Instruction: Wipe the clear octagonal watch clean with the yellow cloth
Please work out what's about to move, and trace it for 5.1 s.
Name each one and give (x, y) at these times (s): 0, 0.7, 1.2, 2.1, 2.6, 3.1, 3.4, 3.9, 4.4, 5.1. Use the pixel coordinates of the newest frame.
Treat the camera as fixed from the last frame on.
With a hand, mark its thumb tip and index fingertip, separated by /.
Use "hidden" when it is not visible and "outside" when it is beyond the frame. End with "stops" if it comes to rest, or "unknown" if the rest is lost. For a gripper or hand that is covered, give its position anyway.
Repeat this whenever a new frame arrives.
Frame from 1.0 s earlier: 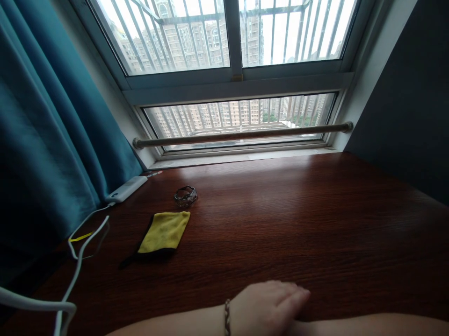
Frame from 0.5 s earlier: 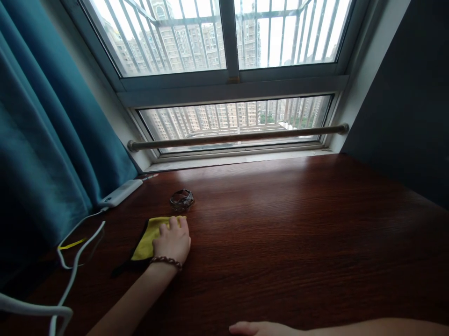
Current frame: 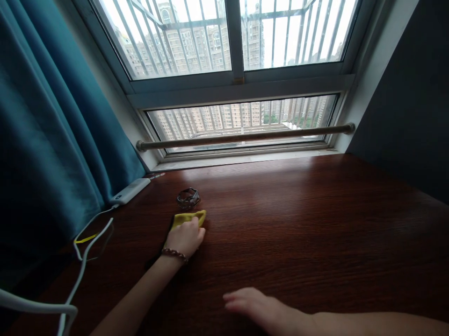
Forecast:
yellow cloth with black trim: (186, 222) (263, 225) (267, 226) (274, 227) (293, 209) (273, 227) (271, 224) (274, 223) (270, 219) (270, 225)
clear octagonal glass dish: (188, 198) (188, 198) (189, 198) (233, 203) (241, 213) (248, 219) (253, 224) (254, 226) (249, 211) (249, 218)
left hand: (202, 228)/(197, 230) (229, 247)/(235, 232) (183, 196)/(180, 197) (228, 204)/(232, 204) (239, 215)/(243, 215) (247, 223)/(246, 223) (257, 236)/(246, 228) (262, 240)/(250, 228) (257, 226)/(247, 199) (247, 217)/(249, 206)

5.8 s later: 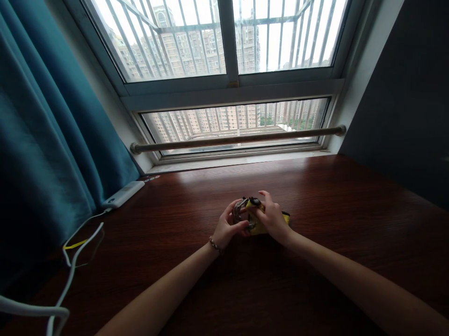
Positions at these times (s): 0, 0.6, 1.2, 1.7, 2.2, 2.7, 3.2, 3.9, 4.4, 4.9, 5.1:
yellow cloth with black trim: (261, 218) (263, 226) (263, 227) (263, 233) (261, 233) (263, 228) (262, 230) (266, 212) (254, 216) (252, 218) (259, 219)
left hand: (247, 221)/(242, 201) (251, 230)/(244, 202) (250, 222)/(247, 205) (247, 218)/(248, 217) (248, 221)/(247, 211) (248, 230)/(248, 205) (242, 213)/(249, 206) (229, 203)/(246, 206) (230, 203)/(244, 205) stops
right hand: (253, 206)/(258, 192) (254, 209)/(259, 197) (258, 208)/(259, 198) (256, 213)/(255, 199) (258, 214)/(259, 198) (256, 209)/(259, 193) (256, 210)/(260, 194) (267, 190)/(275, 186) (248, 214)/(242, 203) (242, 221)/(246, 226) (240, 227)/(235, 221)

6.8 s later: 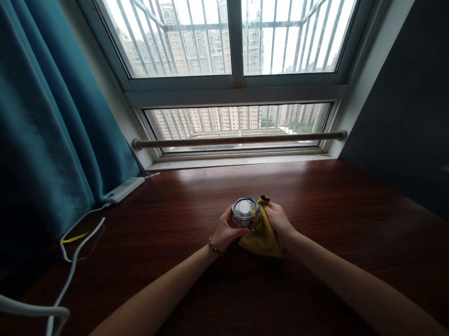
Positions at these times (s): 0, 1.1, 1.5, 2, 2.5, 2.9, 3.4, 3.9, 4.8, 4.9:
yellow cloth with black trim: (263, 233) (265, 218) (256, 234) (273, 216) (268, 227) (260, 228) (264, 226) (263, 239) (270, 211) (271, 211)
clear octagonal glass dish: (245, 213) (236, 209) (243, 222) (250, 223) (247, 220) (241, 219) (242, 215) (243, 216) (242, 218) (245, 219)
left hand: (250, 231)/(243, 205) (245, 219)/(229, 201) (254, 235)/(247, 210) (260, 248)/(246, 211) (256, 242)/(240, 211) (253, 236)/(241, 211) (253, 230)/(232, 199) (254, 233)/(236, 201) (252, 232)/(237, 202) (254, 234)/(239, 204)
right hand: (261, 200)/(260, 205) (274, 196)/(270, 198) (249, 226)/(238, 213) (276, 190)/(271, 194) (259, 198)/(257, 202) (253, 209)/(245, 200) (263, 199)/(254, 203) (250, 211)/(250, 216) (251, 223)/(250, 227) (251, 223)/(253, 230)

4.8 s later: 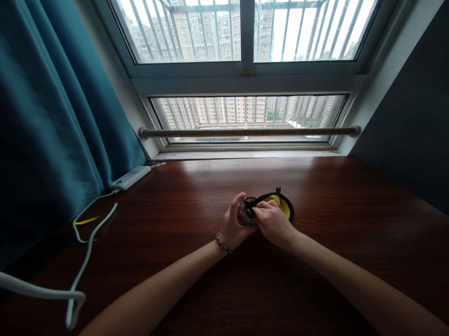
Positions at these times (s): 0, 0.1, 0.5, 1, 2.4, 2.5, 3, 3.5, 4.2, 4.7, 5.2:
yellow cloth with black trim: (276, 205) (277, 205) (280, 204) (270, 207) (265, 220) (266, 219) (262, 220) (266, 228) (266, 229) (264, 224) (261, 227)
clear octagonal glass dish: (248, 211) (251, 212) (252, 212) (250, 214) (246, 204) (245, 204) (244, 207) (254, 211) (254, 214) (255, 204) (245, 205)
left hand: (257, 225)/(243, 194) (259, 227)/(245, 196) (260, 228)/(244, 194) (261, 234)/(244, 196) (256, 220)/(237, 192) (255, 217)/(239, 194) (251, 214)/(240, 200) (258, 232)/(248, 194) (259, 233)/(253, 197) (256, 220)/(246, 193) (255, 217)/(241, 192)
right hand: (256, 216)/(255, 219) (256, 216)/(258, 222) (288, 187)/(282, 188) (257, 214)/(256, 221) (264, 202)/(258, 204) (268, 199)/(261, 200) (268, 196)/(263, 198) (261, 204)/(251, 206) (260, 206)/(252, 206) (264, 202)/(253, 200) (260, 206)/(253, 204)

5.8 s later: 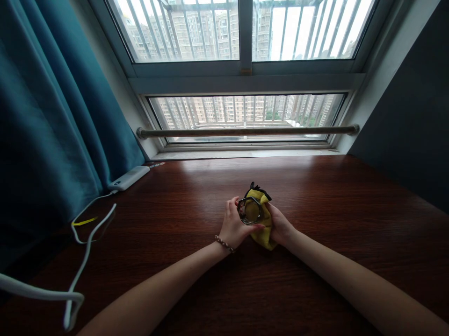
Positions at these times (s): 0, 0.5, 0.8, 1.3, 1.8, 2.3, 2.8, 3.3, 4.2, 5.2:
yellow cloth with black trim: (262, 221) (263, 222) (263, 221) (264, 222) (262, 221) (263, 223) (263, 221) (266, 226) (294, 179) (274, 203)
clear octagonal glass dish: (250, 211) (253, 212) (252, 211) (255, 213) (250, 212) (252, 213) (251, 212) (258, 205) (248, 207) (242, 208)
left hand: (262, 226)/(240, 197) (256, 229)/(255, 197) (261, 223)/(249, 194) (251, 228)/(258, 201) (260, 223)/(251, 202) (248, 225)/(256, 196) (258, 226)/(253, 196) (258, 222)/(250, 193) (256, 223)/(244, 196) (254, 219)/(243, 200)
right hand: (261, 200)/(252, 202) (266, 201)/(256, 202) (263, 201)/(254, 199) (267, 201)/(256, 202) (262, 203)/(254, 200) (265, 201)/(255, 198) (263, 202)/(257, 199) (268, 196)/(255, 198) (315, 171)/(303, 171) (252, 218)/(251, 215)

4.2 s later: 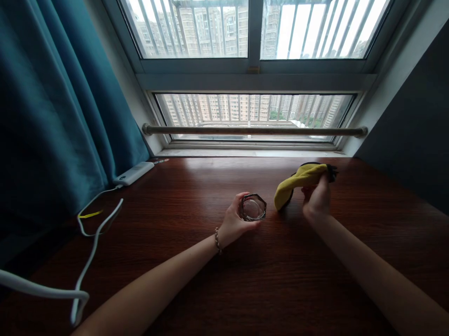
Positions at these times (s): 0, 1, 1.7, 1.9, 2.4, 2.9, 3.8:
yellow cloth with black trim: (300, 180) (279, 203) (271, 215) (281, 202) (279, 216) (270, 217) hidden
clear octagonal glass dish: (253, 207) (247, 207) (248, 207) (251, 208) (250, 210) (256, 219) (257, 211)
left hand: (261, 223)/(250, 195) (259, 219)/(248, 200) (261, 221)/(250, 198) (261, 221)/(248, 197) (261, 225)/(246, 198) (267, 239)/(254, 205) (265, 233)/(251, 203)
right hand: (323, 173)/(310, 173) (257, 218)/(256, 215) (269, 198)/(262, 202) (289, 185)/(280, 185) (257, 210)/(249, 202) (265, 225)/(260, 229) unknown

